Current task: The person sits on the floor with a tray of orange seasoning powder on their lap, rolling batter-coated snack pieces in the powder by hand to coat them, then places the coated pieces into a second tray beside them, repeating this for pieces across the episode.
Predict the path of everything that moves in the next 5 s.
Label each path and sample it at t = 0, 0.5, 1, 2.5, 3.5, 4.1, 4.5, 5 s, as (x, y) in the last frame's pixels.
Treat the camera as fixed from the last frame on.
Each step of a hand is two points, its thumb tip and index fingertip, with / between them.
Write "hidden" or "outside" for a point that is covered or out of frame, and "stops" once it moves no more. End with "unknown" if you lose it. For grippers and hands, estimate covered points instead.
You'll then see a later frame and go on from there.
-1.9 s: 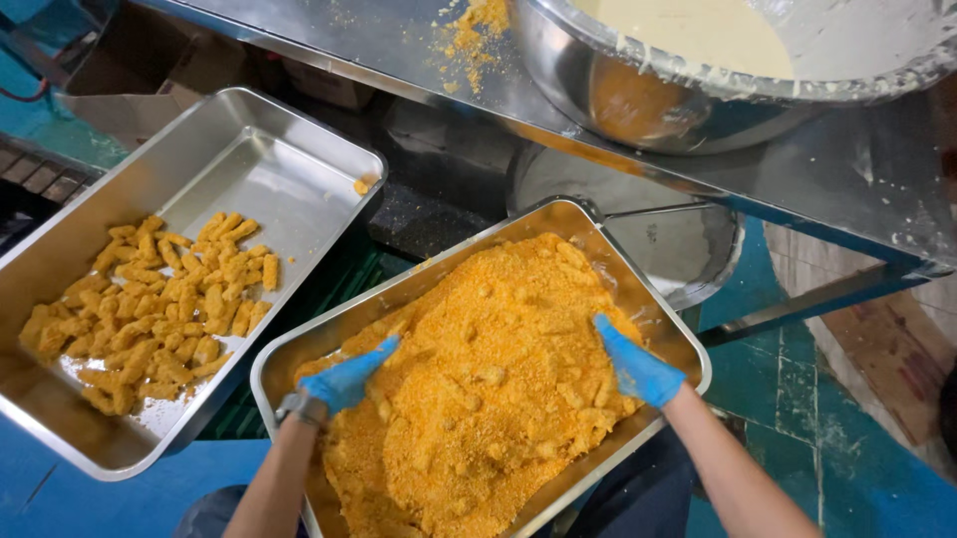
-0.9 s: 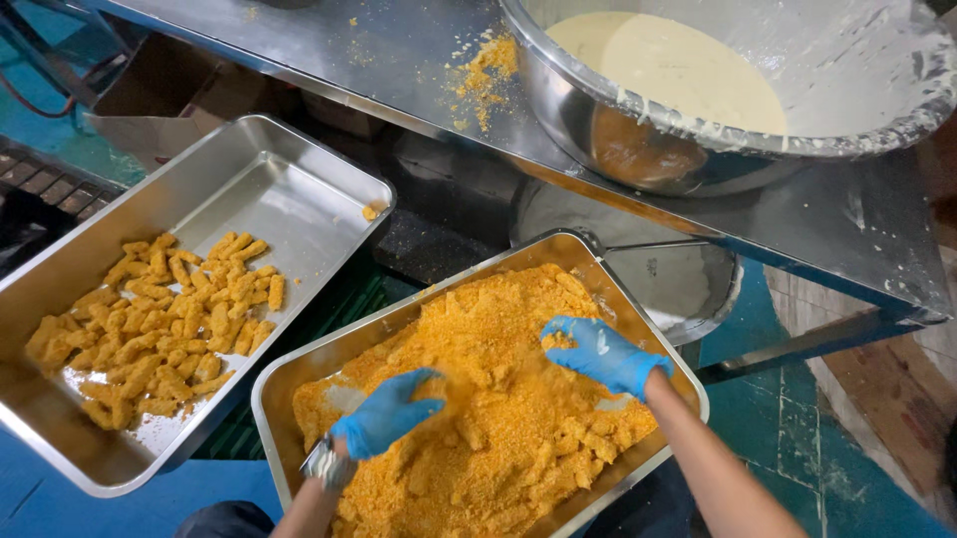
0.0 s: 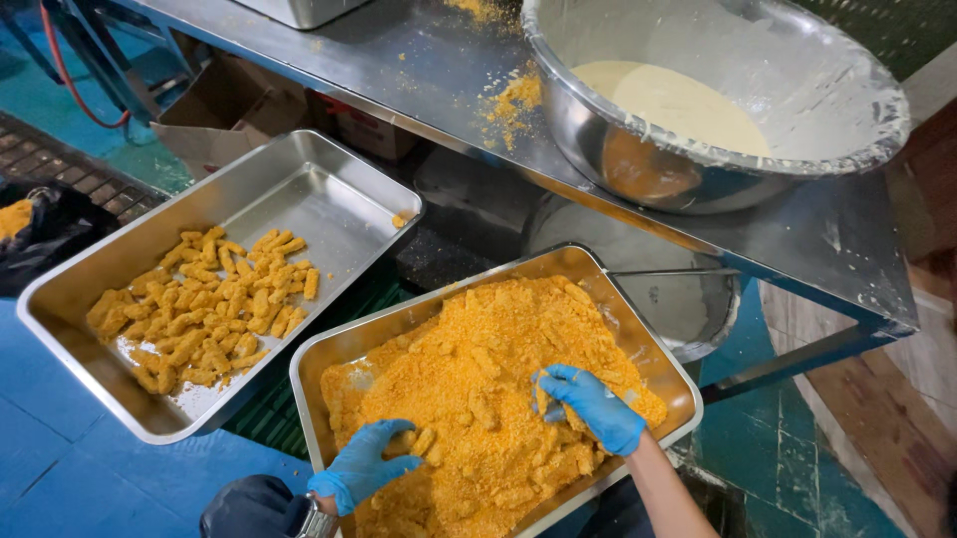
handful of crumb-coated sticks: (414, 442) (410, 436) (413, 429) (380, 439) hidden hidden hidden hidden
handful of crumb-coated sticks: (555, 407) (566, 363) hidden hidden hidden hidden hidden hidden
handful of crumb-coated sticks: hidden hidden hidden hidden hidden hidden (558, 362) (521, 355)
left hand: (417, 461)/(412, 424) (408, 447)/(400, 428) (420, 445)/(414, 417) (369, 406)/(390, 407) (416, 359)/(396, 326) (421, 380)/(411, 367) (491, 362)/(478, 339) (449, 391)/(434, 382)
right hand: (541, 381)/(533, 387) (552, 365)/(563, 372) (536, 393)/(544, 363) (428, 373)/(422, 343) (457, 377)/(457, 346) (482, 338)/(484, 306) (561, 360)/(556, 352) (514, 360)/(528, 345)

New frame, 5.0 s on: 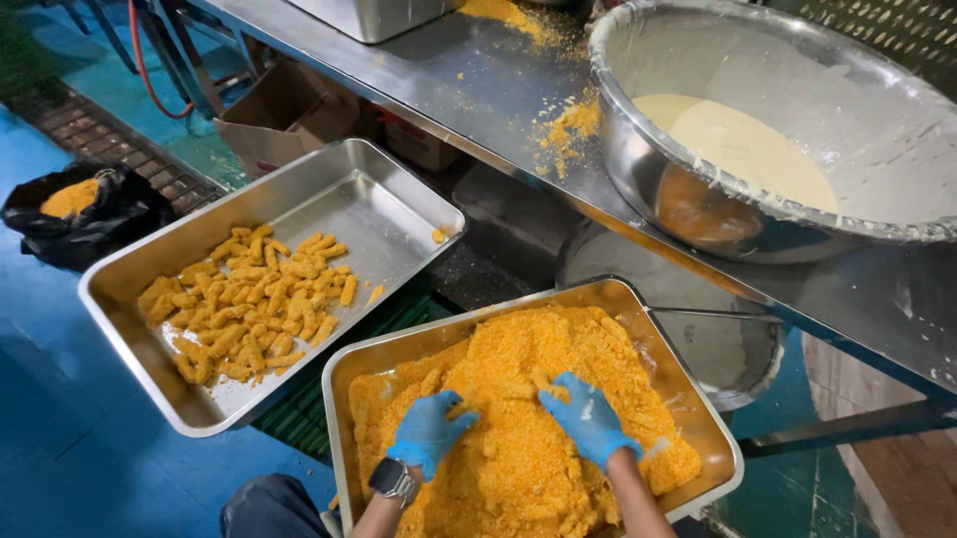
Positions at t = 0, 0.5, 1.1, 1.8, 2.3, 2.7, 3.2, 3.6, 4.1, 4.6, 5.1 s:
handful of crumb-coated sticks: (550, 390) (570, 390) (595, 391) (609, 439) (547, 403) (496, 373) (430, 334) hidden hidden hidden hidden
left hand: (473, 419)/(458, 406) (453, 485)/(448, 433) (422, 421)/(436, 389) (451, 376)/(425, 366) (464, 358)/(449, 359) (409, 320)/(429, 323) (240, 248)/(235, 264) (290, 398)/(296, 382) (504, 366)/(497, 332) (585, 375)/(574, 350) (613, 484)/(605, 457)
right hand: (544, 394)/(558, 380) (504, 433)/(508, 407) (585, 406)/(589, 389) (610, 425)/(598, 408) unknown

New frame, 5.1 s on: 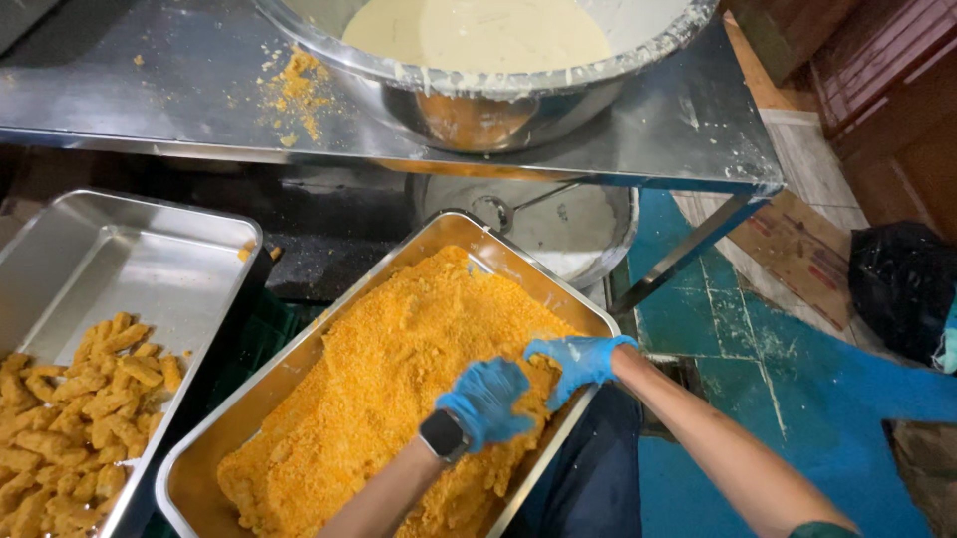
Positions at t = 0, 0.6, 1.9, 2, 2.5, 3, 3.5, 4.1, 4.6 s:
handful of crumb-coated sticks: (540, 369) (547, 327) (234, 397) (136, 389) hidden hidden hidden hidden hidden
left hand: (524, 411)/(510, 390) (531, 406)/(529, 399) (93, 448)/(111, 424) (23, 435)/outside (205, 494)/(169, 459) (319, 492)/(294, 452) (499, 479)/(518, 441) (501, 446)/(498, 429) (288, 453)/(320, 427)
right hand: (552, 402)/(530, 358) (538, 348)/(534, 333) (227, 392)/(204, 350) (126, 336)/(131, 306) (532, 372)/(529, 345) (541, 415)/(538, 359) (498, 406)/(504, 353) (476, 364)/(495, 316) (411, 299)/(426, 297)

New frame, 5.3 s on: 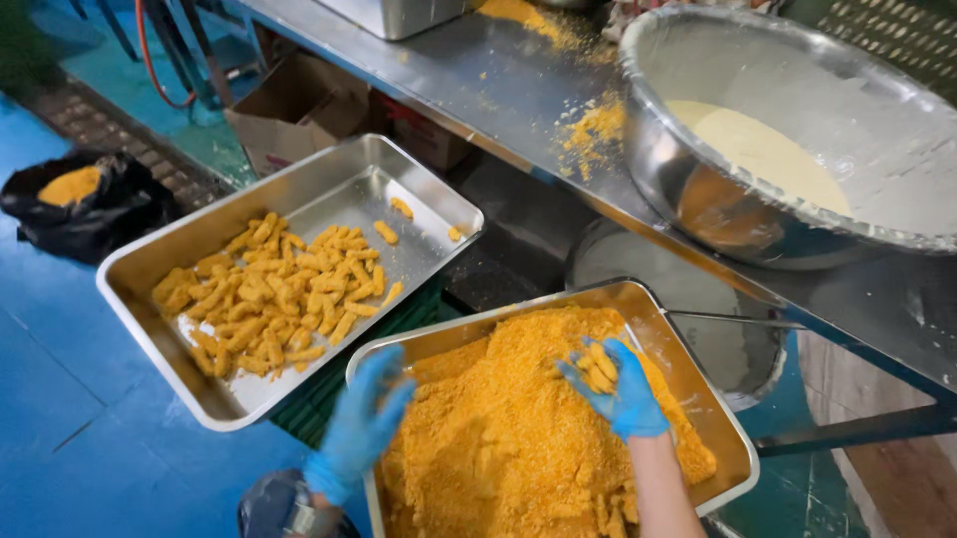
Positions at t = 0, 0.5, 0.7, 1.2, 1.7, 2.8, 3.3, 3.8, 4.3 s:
left hand: (406, 392)/(396, 356) (462, 482)/(443, 435) (559, 519)/(554, 453) outside/(555, 515) (487, 453)/(495, 437) (334, 269)/(310, 270) (383, 449)/(377, 411) (537, 537)/(515, 422) (503, 459)/(473, 426)
right hand: (605, 338)/(582, 337) (535, 384)/(546, 373) (580, 516)/(616, 455) (609, 521)/(613, 464) outside/(577, 480) (544, 431)/(534, 434) (637, 391)/(656, 398) (614, 446)/(627, 447) (612, 439)/(592, 437)

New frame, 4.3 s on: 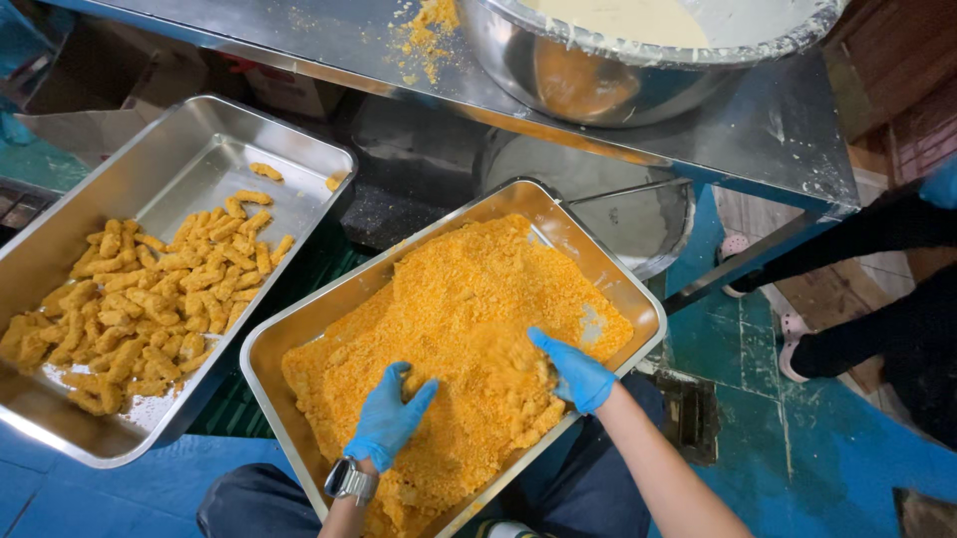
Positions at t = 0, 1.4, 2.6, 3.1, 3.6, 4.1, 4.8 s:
handful of crumb-coated sticks: hidden (551, 336) (543, 348) (439, 410) (474, 388) (461, 423) (504, 404)
handful of crumb-coated sticks: hidden hidden (369, 396) (392, 389) (382, 386) (391, 400) (404, 421)
left hand: (435, 387)/(403, 367) (428, 356)/(405, 349) (363, 383)/(380, 376) (404, 389)/(406, 382) (397, 385)/(385, 374) (418, 433)/(409, 404) (393, 395)/(414, 404)
right hand: (533, 335)/(523, 339) (568, 307)/(540, 311) (553, 320)/(525, 324) (422, 402)/(424, 403) (456, 395)/(463, 383) (450, 426)/(453, 405) (488, 386)/(479, 400)

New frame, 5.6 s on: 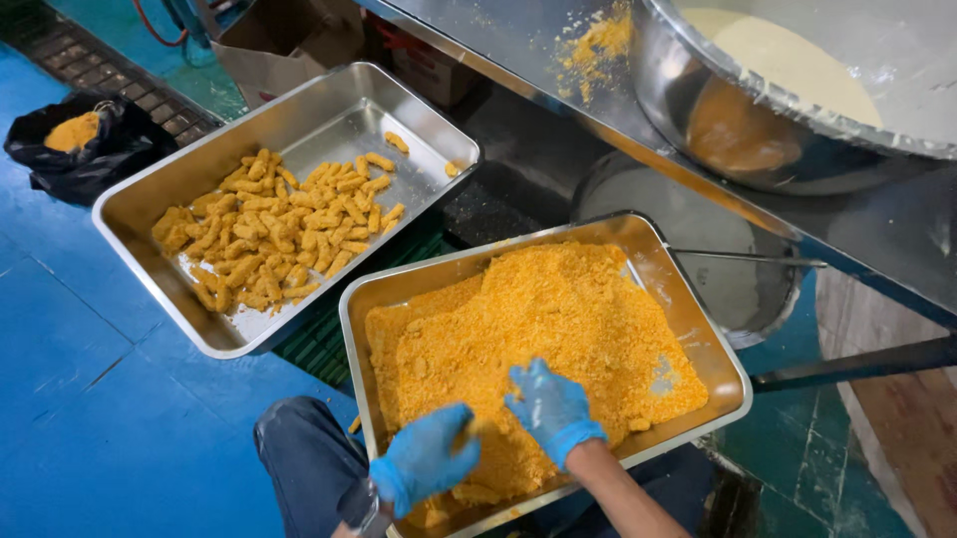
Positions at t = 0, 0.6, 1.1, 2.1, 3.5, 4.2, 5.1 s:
handful of crumb-coated sticks: (569, 413) (572, 404) (455, 300) hidden hidden hidden hidden
handful of crumb-coated sticks: (472, 458) (479, 494) (443, 425) hidden hidden hidden hidden
handful of crumb-coated sticks: hidden hidden hidden (550, 456) (665, 391) hidden hidden
left hand: (475, 445)/(467, 428) (472, 497)/(468, 488) (441, 425)/(454, 411) (441, 478)/(438, 470) (566, 469)/(581, 462) (357, 220)/(327, 196) (483, 283)/(464, 287)
right hand: (510, 399)/(517, 374) (595, 368)/(559, 365) (482, 276)/(458, 276) (543, 467)/(548, 461) (683, 364)/(657, 362) (641, 426)/(638, 397) (645, 314)/(657, 322)

